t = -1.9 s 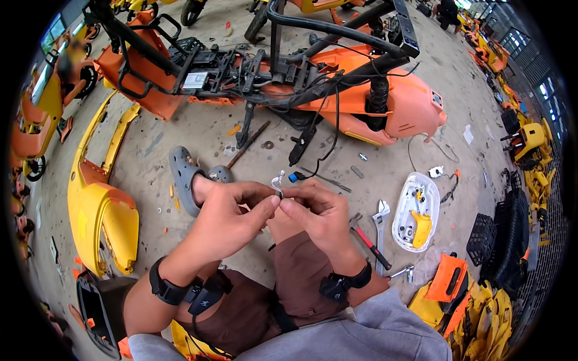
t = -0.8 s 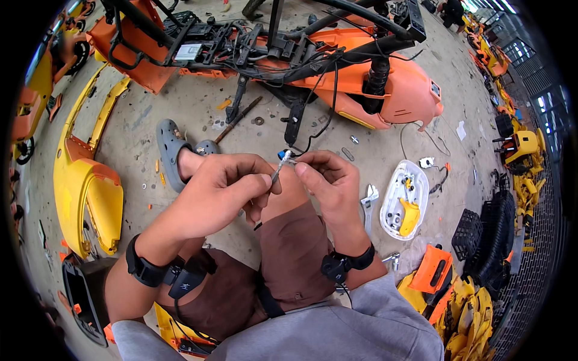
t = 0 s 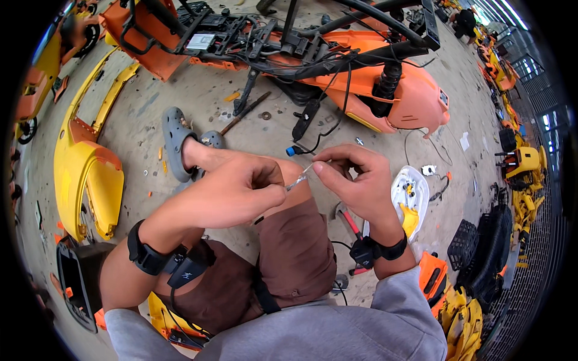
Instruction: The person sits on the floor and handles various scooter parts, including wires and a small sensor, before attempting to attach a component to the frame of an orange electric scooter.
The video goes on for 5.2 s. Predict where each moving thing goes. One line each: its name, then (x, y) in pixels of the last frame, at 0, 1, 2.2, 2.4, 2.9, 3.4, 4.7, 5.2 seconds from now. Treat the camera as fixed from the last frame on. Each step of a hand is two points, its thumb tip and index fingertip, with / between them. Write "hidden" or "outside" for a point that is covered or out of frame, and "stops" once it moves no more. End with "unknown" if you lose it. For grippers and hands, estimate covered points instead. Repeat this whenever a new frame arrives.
small metal tool bit with plastic-wrapped tip: (293, 184) (297, 178) (300, 201) (295, 195) (305, 182) (302, 195) (302, 163) (303, 171)
left hand: (283, 194)/(277, 199) (287, 181)/(283, 198) (285, 212)/(282, 208) (281, 204)/(276, 200) (291, 193)/(287, 187) (284, 202)/(280, 196) (291, 172)/(284, 168) (294, 179)/(286, 179)
right hand: (318, 169)/(319, 161) (319, 189)/(319, 179) (331, 187)/(329, 177) (327, 189)/(327, 179) (323, 188)/(323, 179) (333, 182)/(334, 171) (360, 177)/(360, 169) (316, 183)/(313, 168)

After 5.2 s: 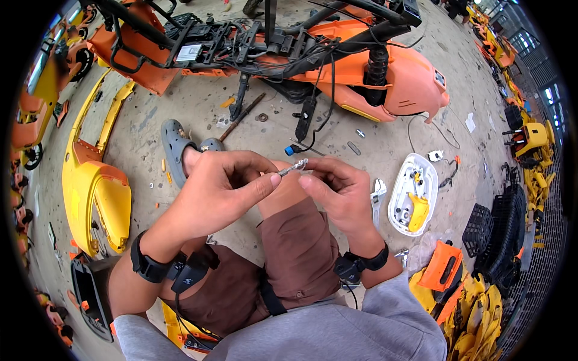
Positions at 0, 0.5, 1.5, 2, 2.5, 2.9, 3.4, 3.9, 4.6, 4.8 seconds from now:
small metal tool bit with plastic-wrapped tip: (288, 170) (286, 186) (289, 212) (290, 179) (290, 175) (287, 171) (279, 166) (285, 166) (284, 171) (285, 172)
left hand: (277, 178)/(271, 179) (274, 185)/(277, 196) (277, 222)/(272, 215) (276, 190)/(270, 185) (277, 174)/(278, 187) (269, 159)/(274, 191) (265, 151)/(269, 184) (274, 163)/(271, 179) (277, 185)/(268, 185) (277, 186)/(267, 186)
right hand: (304, 180)/(301, 165) (299, 193)/(296, 183) (311, 207)/(310, 196) (308, 193)/(309, 183) (331, 175)/(328, 165) (315, 181)/(310, 168) (279, 189)/(267, 181) (286, 175)/(270, 166) (305, 178)/(302, 165) (298, 177)/(294, 168)

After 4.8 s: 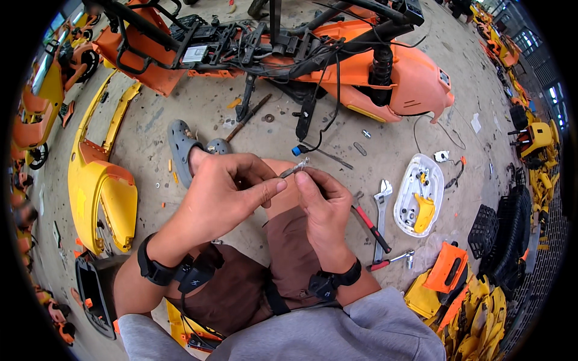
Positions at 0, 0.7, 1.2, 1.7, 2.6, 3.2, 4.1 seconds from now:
small metal tool bit with plastic-wrapped tip: (289, 171) (291, 172) (293, 181) (286, 173) (292, 197) (294, 170) (355, 102)
left hand: (281, 185)/(272, 186) (278, 175)/(272, 189) (276, 169)/(276, 202) (265, 159)/(271, 195) (279, 185)/(272, 211) (280, 173)/(282, 201) (212, 167)/(217, 177)
right hand: (302, 177)/(299, 167) (308, 181)/(302, 172) (310, 184)/(305, 175) (318, 182)/(311, 166) (321, 186)/(314, 178) (295, 202)/(294, 173) (355, 110)/(351, 108)

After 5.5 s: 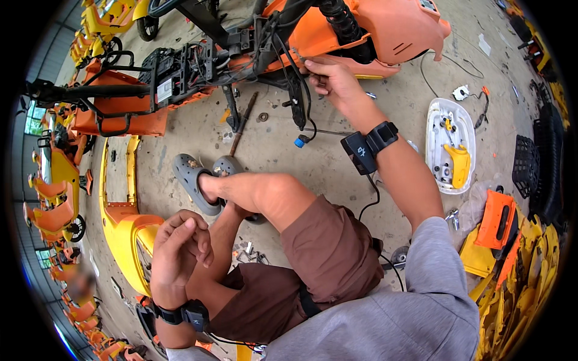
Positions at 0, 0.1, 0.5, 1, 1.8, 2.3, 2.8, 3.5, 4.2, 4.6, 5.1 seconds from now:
small metal tool bit with plastic-wrapped tip: (301, 59) (307, 57) (318, 57) (317, 49) (335, 33) hidden hidden hidden hidden (308, 60) (335, 31)
right hand: (309, 63)/(306, 63) (316, 61)/(311, 62) (329, 61)/(324, 64) (323, 55)/(318, 57) (335, 37)/(329, 40) (333, 26)/(328, 28) (326, 30)/(324, 30) (332, 20)/(327, 22) (323, 38)/(323, 39) (314, 69)/(318, 62) (337, 41)/(335, 43)

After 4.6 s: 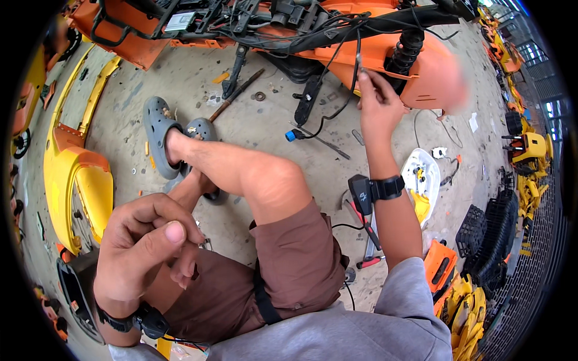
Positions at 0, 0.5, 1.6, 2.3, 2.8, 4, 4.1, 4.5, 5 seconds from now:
small metal tool bit with plastic-wrapped tip: (359, 67) (391, 57) (369, 78) (417, 60) hidden (441, 53) (445, 55) (451, 83) (393, 79)
left hand: (175, 225)/(192, 237) (178, 227)/(193, 239) (163, 228)/(182, 238) (194, 226)/(208, 238) (179, 240)/(196, 249) (162, 236)/(180, 246) (160, 233)/(180, 244) (177, 236)/(193, 246) (181, 235)/(197, 242)
right hand: (362, 77)/(364, 73) (389, 65)/(382, 65) (373, 86)/(373, 84) (422, 63)/(419, 60) (419, 54)/(419, 49) (445, 61)/(444, 57) (450, 63)/(449, 59) (457, 90)/(450, 86) (397, 91)/(392, 84)

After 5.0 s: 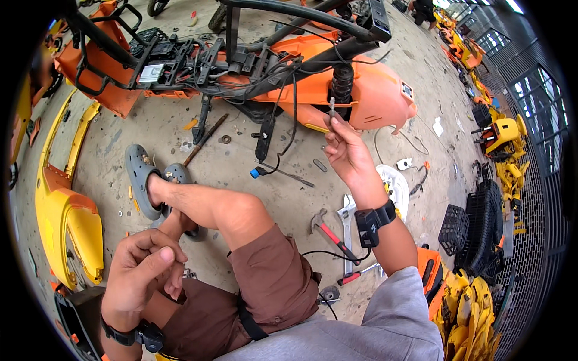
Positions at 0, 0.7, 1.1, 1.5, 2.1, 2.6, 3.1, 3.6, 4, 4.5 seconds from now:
left hand: (166, 251)/(178, 258) (130, 248)/(144, 264) (127, 252)/(133, 267) (127, 251)/(133, 265) (129, 254)/(133, 266) (126, 253)/(134, 266) (117, 266)/(124, 274) (121, 261)/(125, 269) (122, 258)/(128, 267) (121, 247)/(129, 264)
right hand: (336, 121)/(332, 115) (329, 78)/(321, 77) (333, 73)/(324, 70) (321, 78)/(316, 79) (322, 76)/(317, 78) (321, 85)/(315, 84) (338, 75)/(333, 75) (319, 77)/(316, 78) (306, 97)/(309, 96) (336, 125)/(338, 122)

